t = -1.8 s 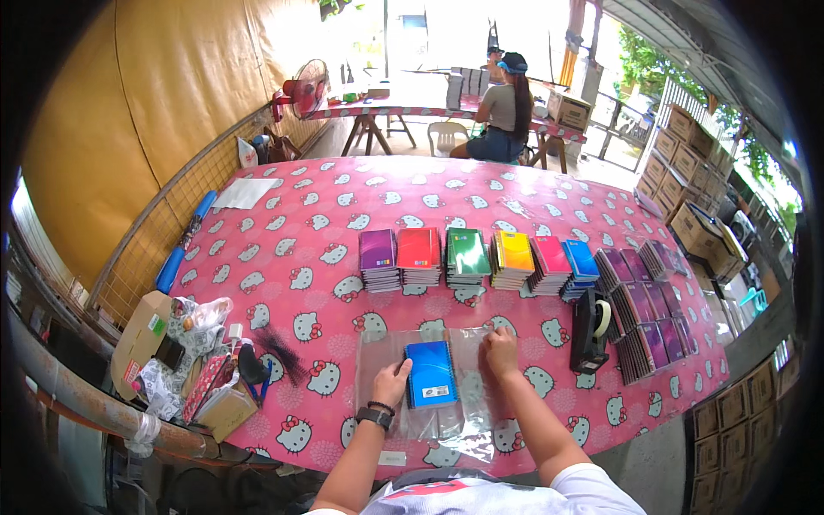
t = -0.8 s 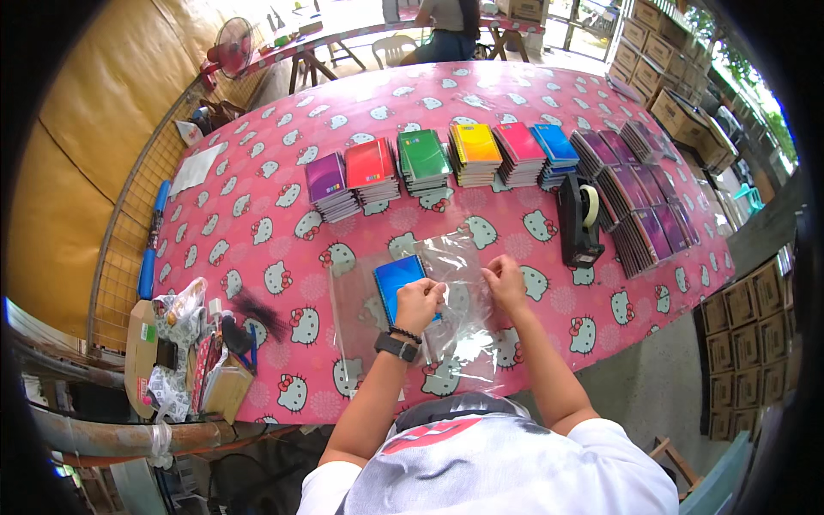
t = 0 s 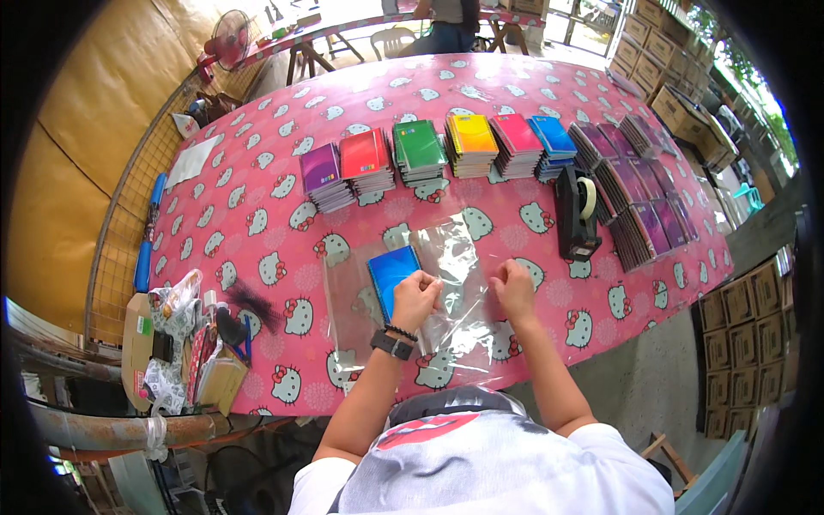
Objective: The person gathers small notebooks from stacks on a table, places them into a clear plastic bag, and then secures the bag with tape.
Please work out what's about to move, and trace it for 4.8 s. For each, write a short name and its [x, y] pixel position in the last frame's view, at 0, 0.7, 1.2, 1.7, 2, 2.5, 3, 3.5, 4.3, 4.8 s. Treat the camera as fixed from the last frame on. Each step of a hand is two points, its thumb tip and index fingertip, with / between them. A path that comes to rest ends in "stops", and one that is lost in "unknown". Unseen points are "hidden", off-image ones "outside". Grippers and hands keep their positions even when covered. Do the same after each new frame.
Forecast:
clear plastic wrapping sheet: [447, 286] [423, 289] [422, 295] [419, 298] [418, 294] [406, 304] [403, 300] [408, 300] [393, 297] [414, 289]
left hand: [441, 280]/[438, 286] [421, 294]/[361, 271] [416, 295]/[376, 273] [408, 297]/[375, 273] [403, 287]/[374, 267] [400, 285]/[376, 266] [397, 290]/[378, 271] [386, 291]/[383, 275] [348, 298]/[339, 290] [407, 295]/[382, 273]
right hand: [486, 280]/[497, 275] [421, 349]/[415, 342] [406, 250]/[409, 239] [419, 285]/[424, 271] [413, 288]/[420, 268] [455, 362]/[447, 357] [423, 289]/[429, 274] [422, 287]/[430, 270] [419, 296]/[416, 264] [391, 288]/[405, 290]

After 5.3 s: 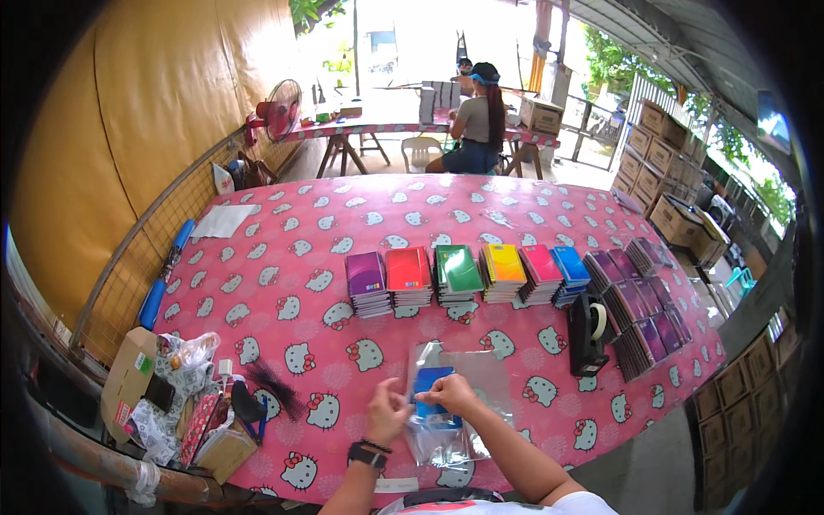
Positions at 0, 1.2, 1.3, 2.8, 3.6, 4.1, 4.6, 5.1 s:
left hand: [410, 407]/[391, 382] [413, 406]/[414, 394] [412, 407]/[413, 394] [439, 412]/[440, 380] [440, 413]/[435, 371] [409, 424]/[408, 400] [422, 421]/[410, 375] [448, 423]/[424, 375]
right hand: [416, 398]/[432, 401] [424, 396]/[435, 402] [424, 396]/[436, 402] [613, 350]/[630, 341] [438, 381]/[450, 373] [465, 412]/[464, 395] [471, 412]/[469, 369] [458, 417]/[472, 363]

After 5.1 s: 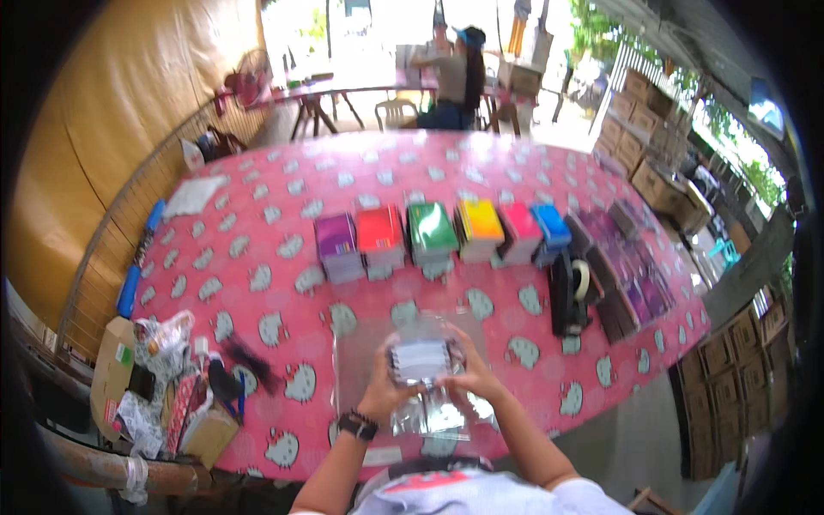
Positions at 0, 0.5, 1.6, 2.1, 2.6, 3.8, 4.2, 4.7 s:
left hand: [427, 389]/[400, 339] [409, 404]/[388, 360] [412, 411]/[422, 374] [414, 411]/[428, 373] [412, 413]/[422, 368] [412, 368]/[401, 349] [437, 396]/[434, 360] [440, 396]/[435, 356]
right hand: [437, 382]/[448, 325] [444, 401]/[443, 365] [590, 304]/[590, 308] [566, 333]/[563, 338] [447, 354]/[465, 337] [423, 370]/[429, 353] [429, 325]/[430, 322] [583, 302]/[581, 305]

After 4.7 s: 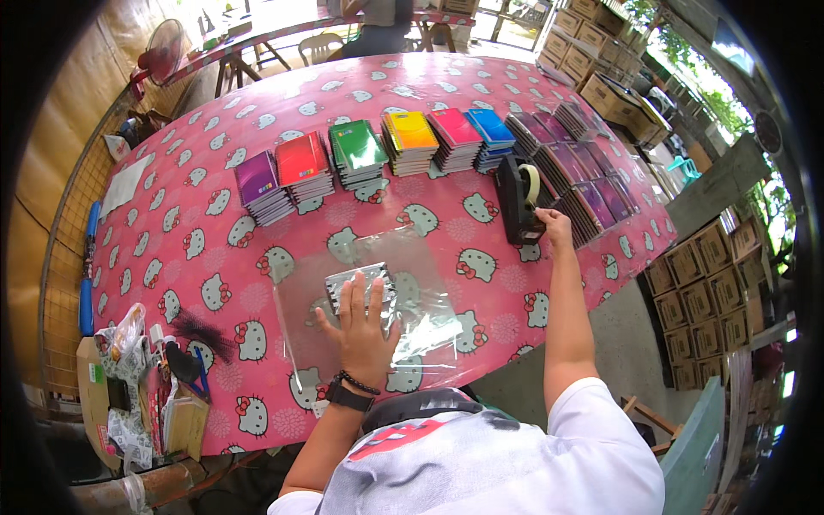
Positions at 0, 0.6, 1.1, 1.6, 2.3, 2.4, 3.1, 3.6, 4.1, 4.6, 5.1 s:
bundle of small notebooks with blue and purple outer covers: [360, 295] [361, 293] [372, 293] [399, 260] [380, 300] [378, 299] [379, 299] [380, 302] [380, 301] [381, 297] [372, 300]
clear plastic wrapping sheet: [360, 295] [361, 293] [372, 293] [405, 258] [380, 300] [378, 299] [379, 299] [380, 302] [380, 301] [381, 297] [372, 295]
left hand: [394, 326]/[378, 282] [397, 325]/[382, 282] [397, 329]/[353, 282] [384, 288]/[339, 245] [332, 320]/[332, 299] [353, 331]/[354, 305] [360, 337]/[387, 307] [364, 338]/[389, 304] [367, 346]/[389, 306] [367, 337]/[370, 300] [354, 286]/[348, 279]
right hand: [538, 208]/[537, 211] [374, 282]/[380, 268] [375, 271]/[377, 255] [414, 318]/[405, 292] [454, 288]/[430, 273] [438, 306]/[408, 289] [433, 307]/[407, 279] [539, 207]/[542, 212] [422, 251]/[432, 258] [430, 280]/[430, 261] [372, 268]/[372, 260]

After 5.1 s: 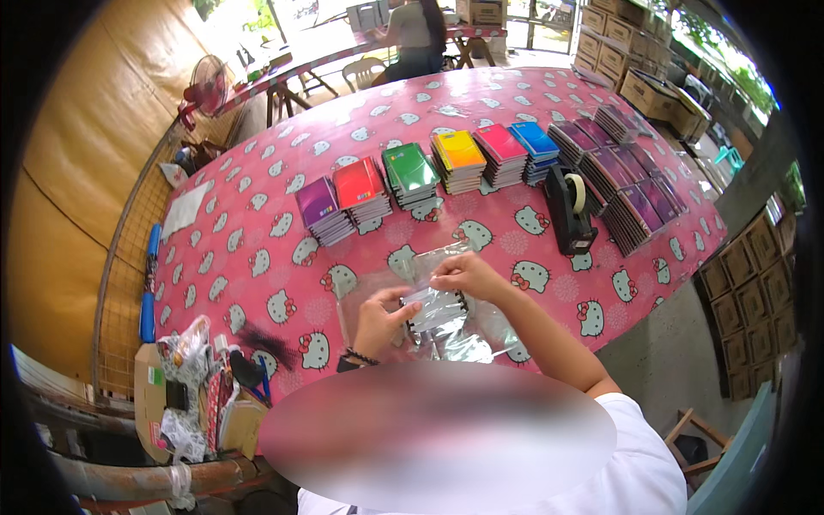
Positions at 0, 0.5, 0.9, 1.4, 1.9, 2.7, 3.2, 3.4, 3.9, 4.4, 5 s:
bundle of small notebooks with blue and purple outer covers: [433, 310] [436, 314] [437, 315] [439, 312] [439, 312] [443, 314] [440, 314] [436, 319] [574, 176] [604, 124] [599, 129]
clear plastic wrapping sheet: [433, 306] [436, 312] [437, 315] [439, 312] [439, 312] [443, 314] [440, 314] [436, 319] [574, 176] [604, 124] [599, 129]
left hand: [415, 298]/[410, 292] [429, 311]/[424, 288] [435, 325]/[430, 308] [430, 310]/[412, 283] [460, 343]/[451, 303] [467, 342]/[457, 296] [460, 342]/[451, 292] [443, 345]/[437, 288] [549, 213]/[502, 171] [457, 359]/[445, 334] [426, 341]/[407, 315]
right hand: [432, 281]/[432, 275] [441, 314]/[428, 289] [445, 335]/[438, 306] [436, 290]/[436, 282] [586, 222]/[593, 227] [438, 293]/[441, 276] [433, 300]/[437, 295] [424, 297]/[433, 295] [564, 220]/[584, 170] [584, 146]/[586, 125] [502, 328]/[489, 302]

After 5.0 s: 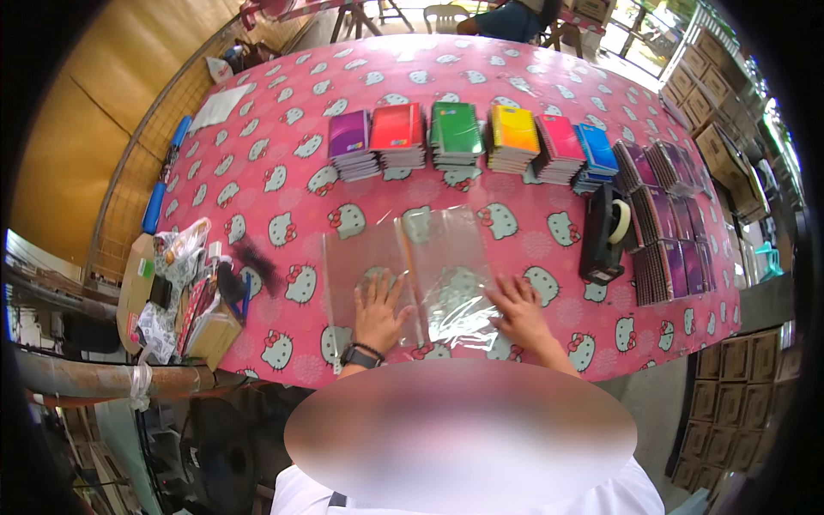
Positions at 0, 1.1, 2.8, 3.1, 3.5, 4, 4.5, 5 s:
clear plastic wrapping sheet: [438, 277] [433, 303] [393, 286] stops
purple spiral notebook: [348, 134] [348, 134] [319, 246] [372, 268] [355, 251] [386, 282] [379, 288] [386, 277]
red spiral notebook: [395, 126] [395, 126] [395, 126] [409, 121] [374, 260] [406, 301] [404, 319] [388, 307]
green spiral notebook: [456, 129] [456, 129] [456, 129] [456, 129] [456, 129] [456, 123] [407, 272] [411, 296]
left hand: [412, 307]/[402, 275] [381, 253]/[360, 228] [320, 250]/[314, 233] [367, 269]/[369, 259] [369, 262]/[369, 252] [397, 288]/[395, 284] [380, 270]/[392, 277] [406, 287]/[391, 282]
right hand: [492, 322]/[489, 291] [488, 322]/[514, 296] [334, 211]/[332, 191] [407, 153]/[404, 133] [415, 251]/[425, 235] [449, 152]/[438, 133] [440, 274]/[450, 262] [505, 140]/[527, 130]

